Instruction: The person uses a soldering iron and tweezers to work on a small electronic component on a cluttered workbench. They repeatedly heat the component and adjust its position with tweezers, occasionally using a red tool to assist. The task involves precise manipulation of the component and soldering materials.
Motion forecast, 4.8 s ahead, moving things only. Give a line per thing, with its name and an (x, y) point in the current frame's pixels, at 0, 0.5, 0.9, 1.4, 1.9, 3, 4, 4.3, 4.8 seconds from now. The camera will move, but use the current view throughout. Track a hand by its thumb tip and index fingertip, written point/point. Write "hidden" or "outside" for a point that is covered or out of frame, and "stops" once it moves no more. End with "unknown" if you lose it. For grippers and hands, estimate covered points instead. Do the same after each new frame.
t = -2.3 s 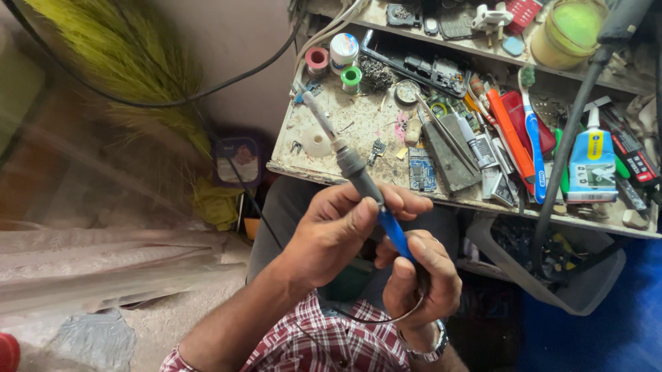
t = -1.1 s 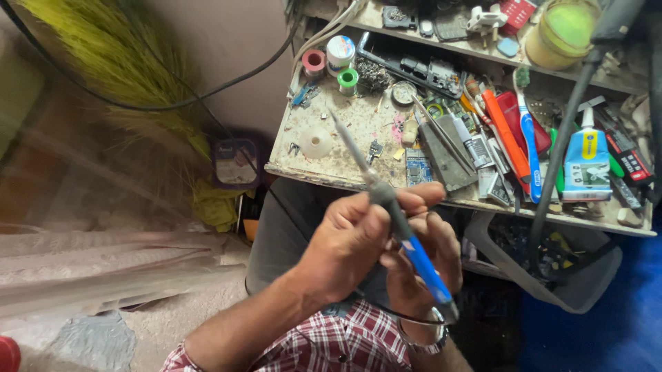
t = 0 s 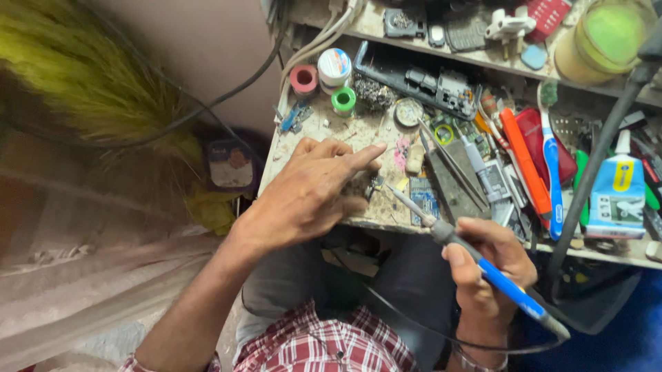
blue and grey soldering iron: (474, 256) (577, 284) (618, 311) (534, 287) (472, 277) (437, 276) (432, 270) (431, 270) (450, 269)
metal tweezers: (454, 165) (454, 165) (474, 172) (339, 182) (329, 223) (335, 230) (334, 230) (333, 231) (314, 216)
left hand: (362, 209)/(381, 145) (399, 182)/(424, 156) (453, 138)/(466, 128) (322, 191)/(323, 180) (322, 237)/(316, 229) (330, 248)/(328, 234) (330, 248)/(324, 236) (330, 249)/(325, 236) (302, 228)/(293, 220)
right hand: (457, 244)/(466, 226) (570, 281)/(566, 269) (627, 309)/(616, 293) (531, 288)/(525, 266) (460, 267)/(464, 251) (417, 258)/(426, 243) (413, 252)/(421, 240) (413, 251)/(421, 239) (431, 252)/(438, 240)

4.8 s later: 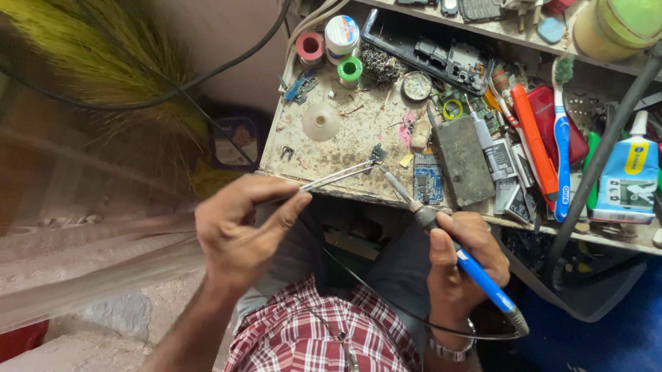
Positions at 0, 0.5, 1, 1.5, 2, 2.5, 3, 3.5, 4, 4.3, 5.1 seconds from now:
metal tweezers: (316, 185) (303, 130) (320, 141) stops
left hand: (303, 196)/(294, 188) (301, 131)/(297, 118) (327, 144)/(313, 129) (329, 142)/(314, 128) stops
right hand: (434, 228)/(443, 216) (424, 221)/(445, 204) (430, 217)/(438, 206) (424, 215)/(432, 203) (423, 218)/(432, 204) (422, 219)/(431, 204) (419, 218)/(427, 205) (418, 217)/(427, 206) (423, 214)/(430, 203) stops

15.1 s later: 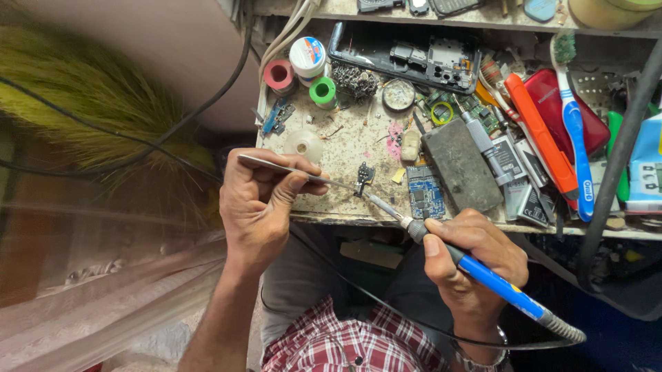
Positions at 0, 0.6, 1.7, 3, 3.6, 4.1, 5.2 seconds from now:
metal tweezers: (297, 173) (297, 174) (295, 174) (329, 176) (262, 173) (290, 172) (289, 177)
left hand: (300, 174)/(283, 162) (300, 174)/(283, 162) (298, 174)/(281, 163) (355, 195)/(366, 164) (255, 161)/(287, 160) (298, 171)/(287, 166) (299, 174)/(287, 170)

